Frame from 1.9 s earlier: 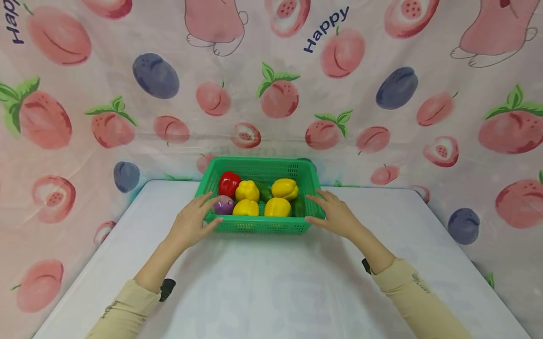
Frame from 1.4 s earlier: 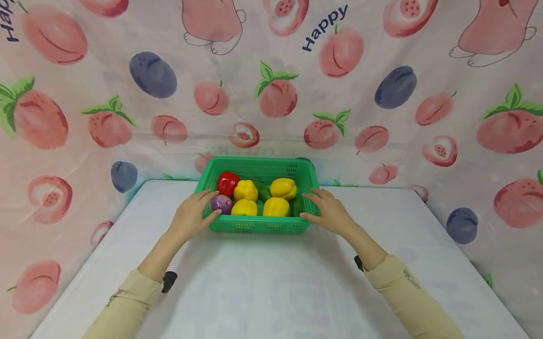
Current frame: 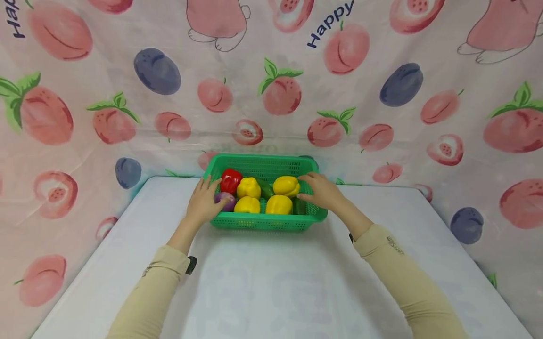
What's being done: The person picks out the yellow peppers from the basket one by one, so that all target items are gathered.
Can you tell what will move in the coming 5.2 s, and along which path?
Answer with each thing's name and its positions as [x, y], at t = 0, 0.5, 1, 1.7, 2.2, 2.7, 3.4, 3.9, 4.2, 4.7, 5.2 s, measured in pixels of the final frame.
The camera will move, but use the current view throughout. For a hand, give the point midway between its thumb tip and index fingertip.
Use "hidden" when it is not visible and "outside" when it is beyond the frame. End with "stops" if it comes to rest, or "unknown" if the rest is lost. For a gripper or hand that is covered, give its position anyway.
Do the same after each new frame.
right hand: [300, 187] [292, 181] [277, 173] [280, 176] [282, 178] [282, 183] [282, 179] [280, 177] [280, 175] [285, 174] [285, 174]

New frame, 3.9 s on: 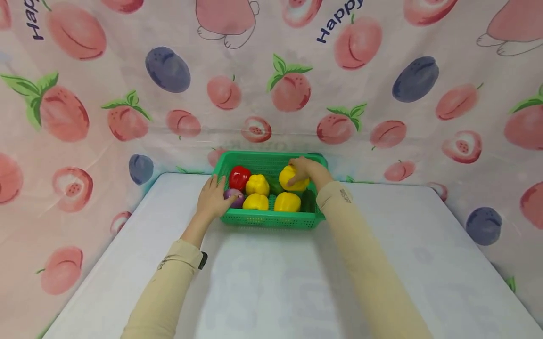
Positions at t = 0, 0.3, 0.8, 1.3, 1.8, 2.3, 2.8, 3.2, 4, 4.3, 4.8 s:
yellow bell pepper: [293, 179] [294, 175] [298, 177] [296, 177] [293, 177] [298, 183] [308, 192] [322, 196] [346, 191] [348, 190] [349, 185]
right hand: [288, 174] [288, 172] [294, 172] [294, 172] [293, 172] [297, 178] [308, 185] [322, 190] [348, 185] [350, 183] [353, 179]

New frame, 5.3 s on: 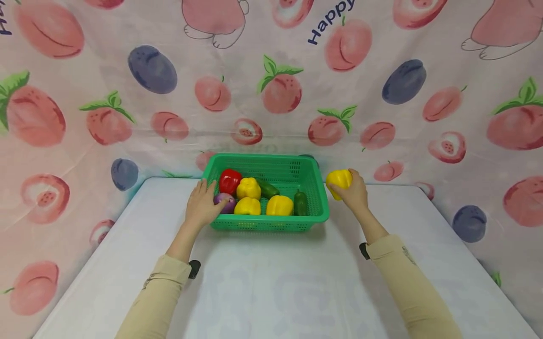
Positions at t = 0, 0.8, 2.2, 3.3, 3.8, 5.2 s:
yellow bell pepper: [339, 183] [337, 188] [335, 194] stops
right hand: [342, 177] [340, 181] [336, 188] [341, 186] [343, 181] [318, 179]

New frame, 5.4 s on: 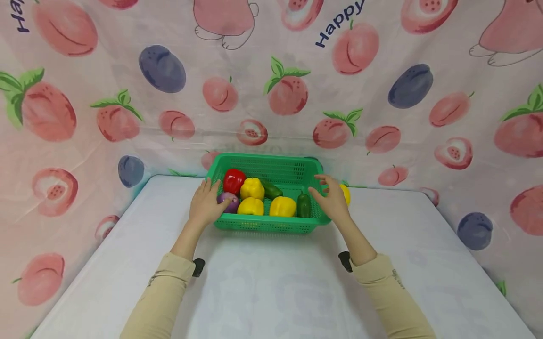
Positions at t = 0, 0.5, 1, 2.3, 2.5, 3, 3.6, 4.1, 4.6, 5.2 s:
right hand: [314, 182] [296, 188] [286, 192] [276, 196] [276, 198] [276, 200] stops

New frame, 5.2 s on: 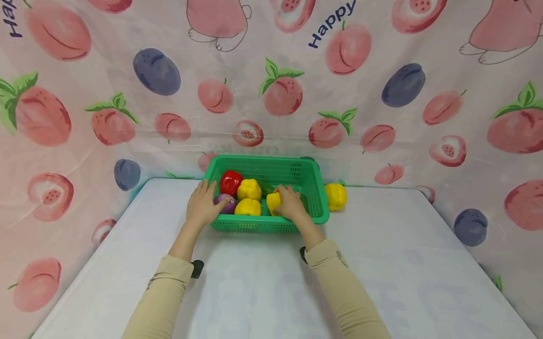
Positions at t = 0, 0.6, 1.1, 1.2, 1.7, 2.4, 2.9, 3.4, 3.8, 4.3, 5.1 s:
yellow bell pepper: [277, 202] [278, 200] [279, 198] [279, 197] [282, 194] [285, 196] [292, 202] [299, 208] [305, 212] [322, 214] [345, 213]
right hand: [274, 202] [276, 199] [278, 196] [278, 195] [280, 193] [284, 193] [290, 199] [300, 204] [304, 209] [322, 210] [344, 206]

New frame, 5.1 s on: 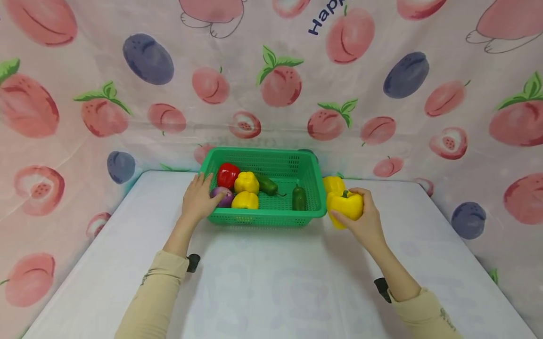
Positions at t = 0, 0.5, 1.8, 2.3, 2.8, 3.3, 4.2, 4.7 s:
yellow bell pepper: [344, 208] [358, 198] [361, 190] [362, 190] [360, 192] stops
right hand: [343, 201] [359, 189] [361, 180] stops

